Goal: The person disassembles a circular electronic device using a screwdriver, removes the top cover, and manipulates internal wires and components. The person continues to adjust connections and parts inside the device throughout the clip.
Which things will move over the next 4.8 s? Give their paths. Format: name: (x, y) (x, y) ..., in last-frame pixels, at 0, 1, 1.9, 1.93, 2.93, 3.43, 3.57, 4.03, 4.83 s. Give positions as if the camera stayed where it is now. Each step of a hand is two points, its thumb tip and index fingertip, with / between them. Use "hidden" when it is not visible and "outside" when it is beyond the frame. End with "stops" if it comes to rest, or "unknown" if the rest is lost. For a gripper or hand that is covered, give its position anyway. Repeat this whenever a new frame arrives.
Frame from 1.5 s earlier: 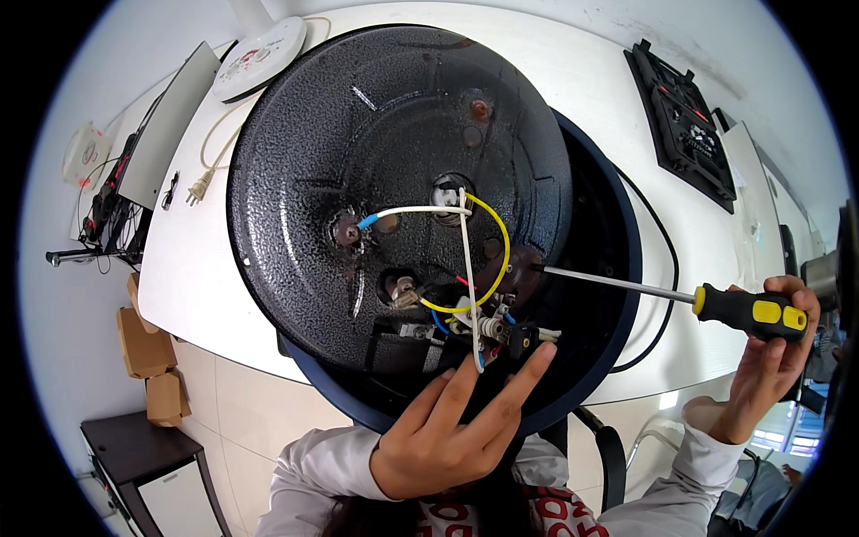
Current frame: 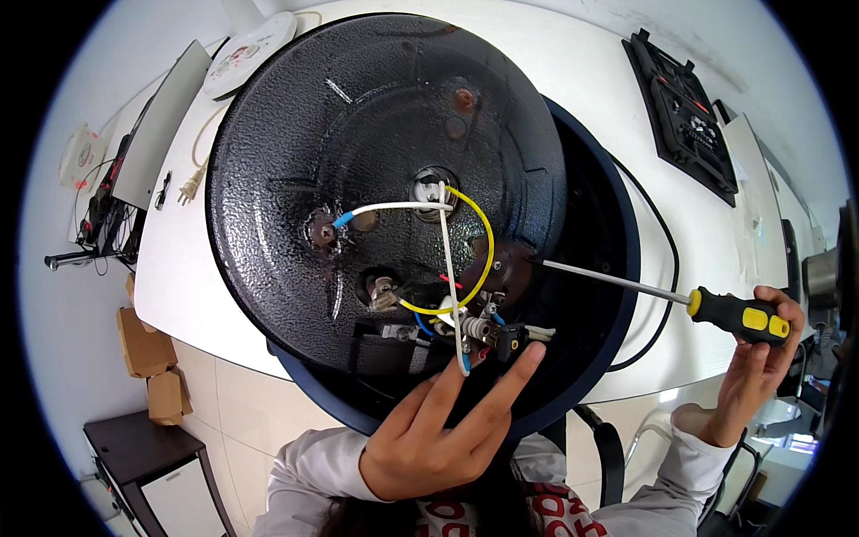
yellow and black screwdriver: (685, 301) (682, 297) (688, 282) (686, 284) (677, 269) (680, 267) (679, 266) (812, 260) (628, 234)
round black metal heating pan with wires: (385, 195) (386, 194) (386, 194) (386, 193) (391, 195) (393, 194) (395, 196) (354, 199) (401, 233)
left hand: (487, 394)/(478, 395) (487, 394)/(482, 398) (485, 395)/(482, 398) (484, 395)/(482, 398) (502, 395)/(486, 394) (506, 398)/(487, 397) (509, 401)/(491, 395) (283, 380)/(196, 308) (291, 214)/(342, 165)

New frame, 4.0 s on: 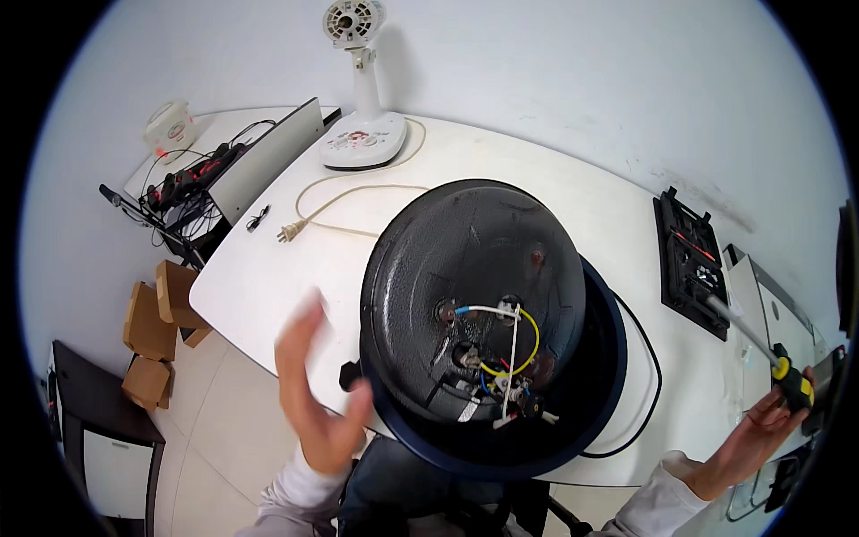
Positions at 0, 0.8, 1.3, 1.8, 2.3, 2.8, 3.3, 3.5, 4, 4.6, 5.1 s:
yellow and black screwdriver: (776, 362) (614, 347) (593, 316) hidden hidden hidden hidden (587, 340) (609, 365) (585, 288) (621, 302)
round black metal heating pan with wires: (472, 298) (493, 323) (491, 326) (614, 400) (671, 453) (658, 452) (567, 392) (462, 343) (475, 352) (461, 343) (492, 343)
left hand: (381, 393)/(335, 325) (475, 296)/(480, 280) (475, 297)/(483, 270) (624, 304)/(596, 287) (628, 388)/(593, 349) (680, 411)/(640, 380) (550, 379)/(527, 350) (397, 333)/(428, 328) (407, 387)/(400, 307) (371, 347)/(379, 303) (415, 346)/(421, 287)
right hand: (802, 413)/(807, 382) (583, 353)/(587, 327) (557, 323)/(559, 313) (647, 330)/(648, 307) (695, 317)/(695, 294) (696, 327)/(692, 307) (608, 341)/(608, 321) (545, 355)/(548, 321) (576, 378)/(581, 341) (559, 298)/(561, 277) (583, 287)/(583, 284)

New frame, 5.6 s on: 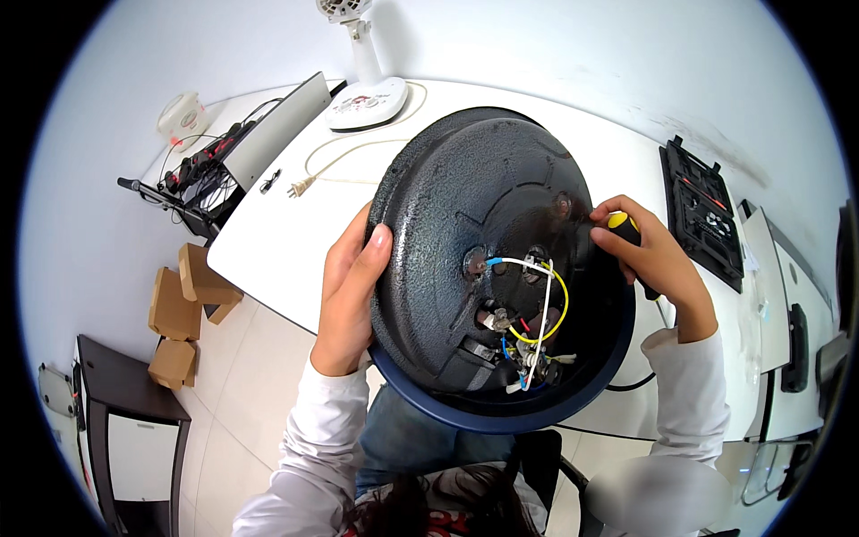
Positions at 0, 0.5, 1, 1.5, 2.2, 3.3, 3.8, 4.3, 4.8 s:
yellow and black screwdriver: (628, 239) (749, 267) (752, 325) (758, 285) (693, 220) hidden (682, 182) (679, 192) (676, 203)
round black metal heating pan with wires: (481, 251) (468, 247) (455, 240) (468, 244) (462, 245) stops
left hand: (384, 224)/(404, 191) (382, 240)/(397, 186) (388, 268)/(390, 162) (366, 306)/(374, 241) (410, 323)/(366, 260) (410, 320)/(354, 264) (408, 321)/(355, 263) (408, 316)/(356, 261) (396, 316)/(341, 259)
right hand: (592, 234)/(598, 224) (720, 236)/(711, 205) unknown

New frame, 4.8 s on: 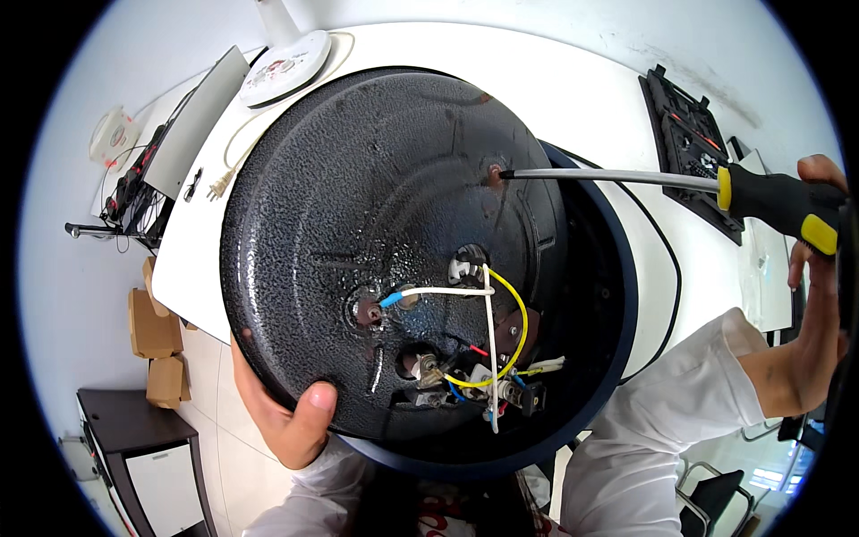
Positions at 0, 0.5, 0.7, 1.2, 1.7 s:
yellow and black screwdriver: (714, 187) (709, 159) (712, 203) hidden hidden
left hand: (318, 384)/(255, 291) (313, 382)/(250, 290) (315, 384)/(250, 291) (317, 386)/(250, 290) (331, 384)/(277, 287)

